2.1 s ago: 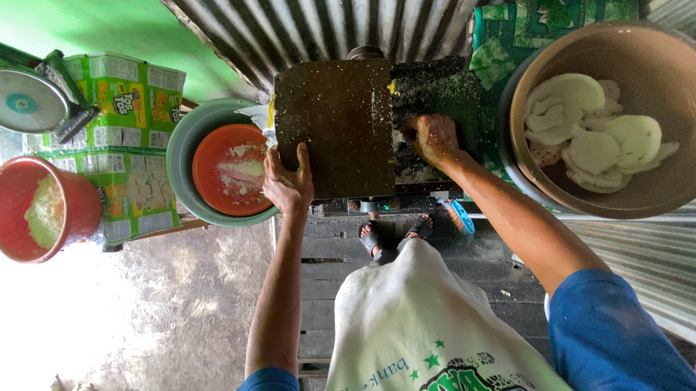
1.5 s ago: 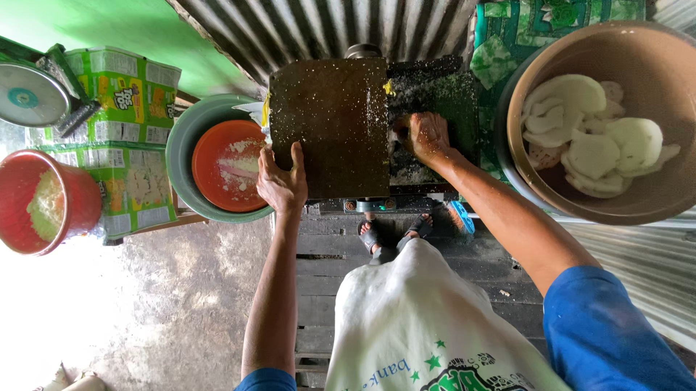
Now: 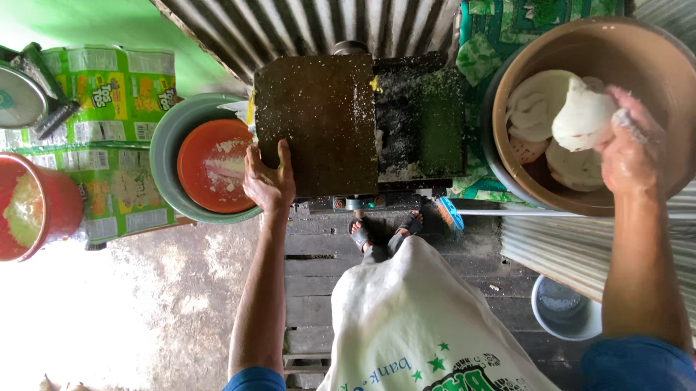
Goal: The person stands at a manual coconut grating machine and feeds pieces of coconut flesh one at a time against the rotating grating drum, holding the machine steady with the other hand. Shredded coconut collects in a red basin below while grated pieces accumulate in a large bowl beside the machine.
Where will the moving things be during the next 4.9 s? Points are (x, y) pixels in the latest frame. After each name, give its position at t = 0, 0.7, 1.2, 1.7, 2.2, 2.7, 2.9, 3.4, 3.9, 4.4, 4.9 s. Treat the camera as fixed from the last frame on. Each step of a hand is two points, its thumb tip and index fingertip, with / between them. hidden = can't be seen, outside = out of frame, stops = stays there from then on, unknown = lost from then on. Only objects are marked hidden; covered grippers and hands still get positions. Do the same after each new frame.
rounded white coconut piece: (582, 117) (412, 137) (402, 139) (399, 140) (404, 123) (394, 126) stops
right hand: (613, 108)/(611, 86) (428, 138)/(423, 118) (415, 140)/(418, 130) (410, 139)/(415, 139) (418, 130)/(416, 108) (409, 128)/(409, 127) (404, 129)/(402, 127) (396, 121)/(393, 125) (406, 127)/(399, 119) (419, 132)/(416, 119) (421, 137)/(413, 130)

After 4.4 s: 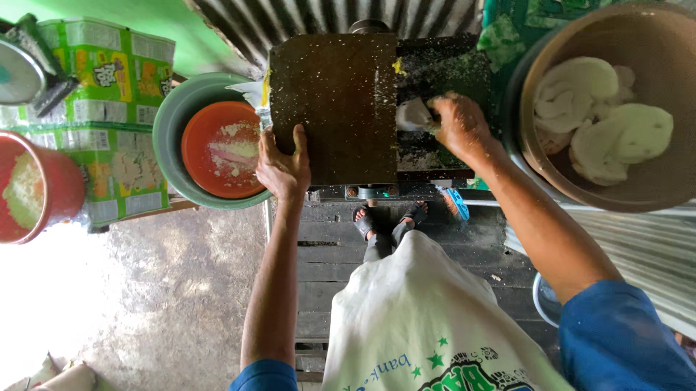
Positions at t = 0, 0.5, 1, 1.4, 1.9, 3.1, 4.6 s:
rounded white coconut piece: (412, 115) (408, 117) (407, 120) (407, 120) (406, 119) (393, 122) hidden
narrow white coconut piece: (554, 106) (554, 106) (554, 106) (554, 106) (554, 106) (554, 106) (537, 94)
right hand: (433, 120)/(431, 106) (435, 125)/(427, 118) (425, 121)/(416, 110) (427, 124)/(415, 111) (418, 105)/(427, 112) (408, 113)/(400, 115) (571, 86)/(569, 65)

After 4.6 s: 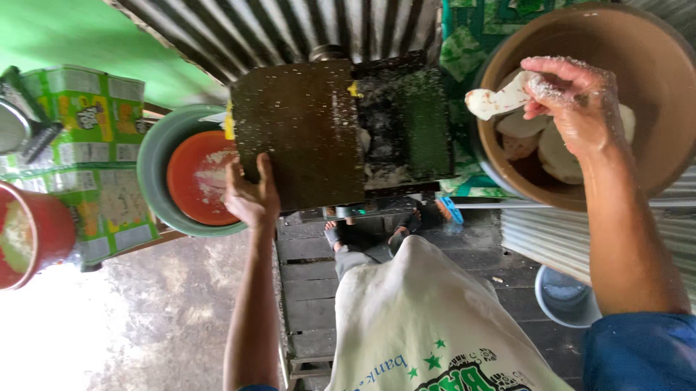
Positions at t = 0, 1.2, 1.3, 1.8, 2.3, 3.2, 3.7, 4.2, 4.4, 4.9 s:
narrow white coconut piece: (500, 99) (386, 138) (386, 139) (382, 137) (380, 137) (379, 136) (377, 140) (372, 142) hidden hidden
right hand: (532, 88)/(528, 69) (390, 140)/(387, 128) (391, 138)/(388, 129) (384, 137)/(386, 130) (391, 124)/(389, 139) (391, 134)/(382, 128) (386, 128)/(390, 140) (387, 128)/(389, 138) (384, 142)/(384, 145) (518, 99)/(522, 84)

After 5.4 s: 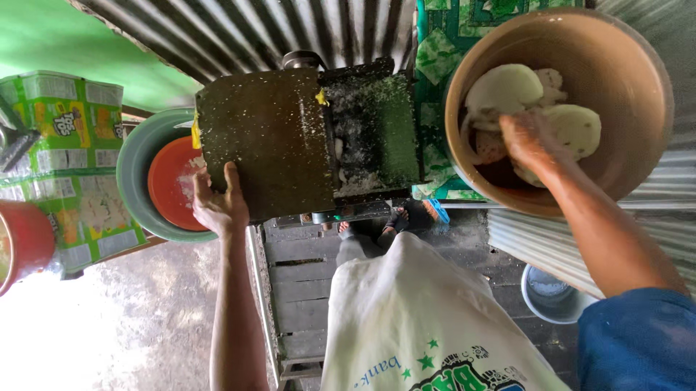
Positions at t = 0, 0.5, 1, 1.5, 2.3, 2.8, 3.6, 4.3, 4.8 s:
thick white coconut wedge: (495, 118) (525, 98) (518, 119) (511, 142) (554, 134) (570, 112) (376, 143) (350, 148) (368, 155)
large curved white coconut piece: (505, 88) (493, 95) (532, 69) (518, 97) (503, 107) (411, 97) (243, 132) (254, 134) (255, 134)
small triangular coconut shard: hidden hidden hidden (503, 104) hidden hidden (254, 146) (265, 147) (266, 147)
left hand: (230, 164)/(211, 172) (238, 160)/(221, 172) (238, 161)/(218, 165) (262, 154)/(223, 133) (478, 110)/(470, 92) (362, 99)/(397, 105) (244, 136)/(229, 138) (256, 141)/(241, 141) (257, 143)/(250, 139)
right hand: (504, 136)/(495, 119) (535, 95)/(538, 73) (528, 120)/(521, 110) (521, 146)/(511, 132) (525, 144)/(547, 106) (546, 127)/(554, 95) (402, 153)/(384, 139) (376, 147)/(378, 134) (399, 159)/(401, 142)

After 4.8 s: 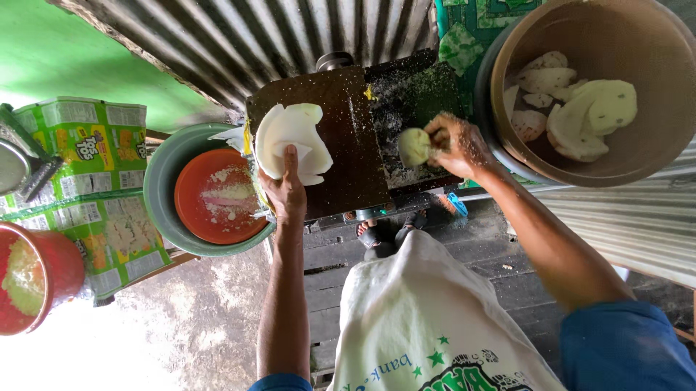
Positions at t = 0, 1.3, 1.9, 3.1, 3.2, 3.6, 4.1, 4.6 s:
thick white coconut wedge: (414, 146) (390, 136) (386, 139) (384, 144) (383, 144) (381, 146) (379, 147) hidden
left hand: (291, 148)/(279, 145) (290, 147)/(276, 142) (291, 146)/(284, 140) (290, 146)/(282, 140) (289, 147)/(282, 141) (288, 148)/(278, 144) (284, 148)/(276, 141) (267, 153)/(274, 143)
right hand: (427, 152)/(428, 135) (400, 139)/(399, 126) (395, 117)/(389, 132) (399, 143)/(396, 138) (399, 138)/(395, 136) (391, 139)/(393, 136) (390, 145)/(383, 139) (311, 171)/(297, 141)

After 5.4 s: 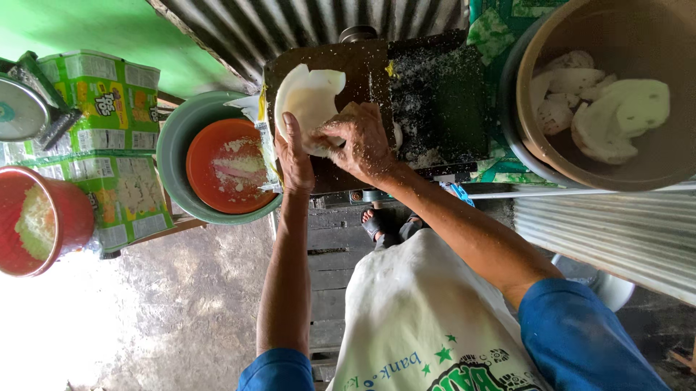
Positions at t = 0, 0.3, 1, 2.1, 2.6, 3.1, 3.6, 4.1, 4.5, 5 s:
large curved white coconut piece: (308, 101) (308, 100) (307, 105) (306, 107) (306, 108) (368, 129) (372, 142) (435, 66) (408, 108) (420, 122)
small triangular coconut shard: (319, 146) (321, 145) (425, 104) (400, 116) hidden hidden hidden hidden hidden hidden
short curved coconut chunk: hidden hidden hidden hidden hidden hidden (319, 120) (279, 130) (339, 145) (357, 144)
left hand: (286, 117)/(295, 102) (285, 117)/(297, 101) (282, 116)/(284, 105) (281, 118)/(285, 103) (280, 119)/(286, 106) (351, 130)/(353, 117) (339, 127)/(340, 122) (280, 119)/(285, 107) (333, 130)/(362, 130) (359, 142)/(371, 128)
right hand: (318, 150)/(317, 133) (315, 153)/(312, 130) (431, 79)/(422, 96) (416, 92)/(402, 114) (417, 94)/(404, 106) (373, 109)/(367, 89) (395, 115)/(380, 109) (457, 57)/(455, 39) (428, 125)/(427, 120) (457, 131)/(447, 99)

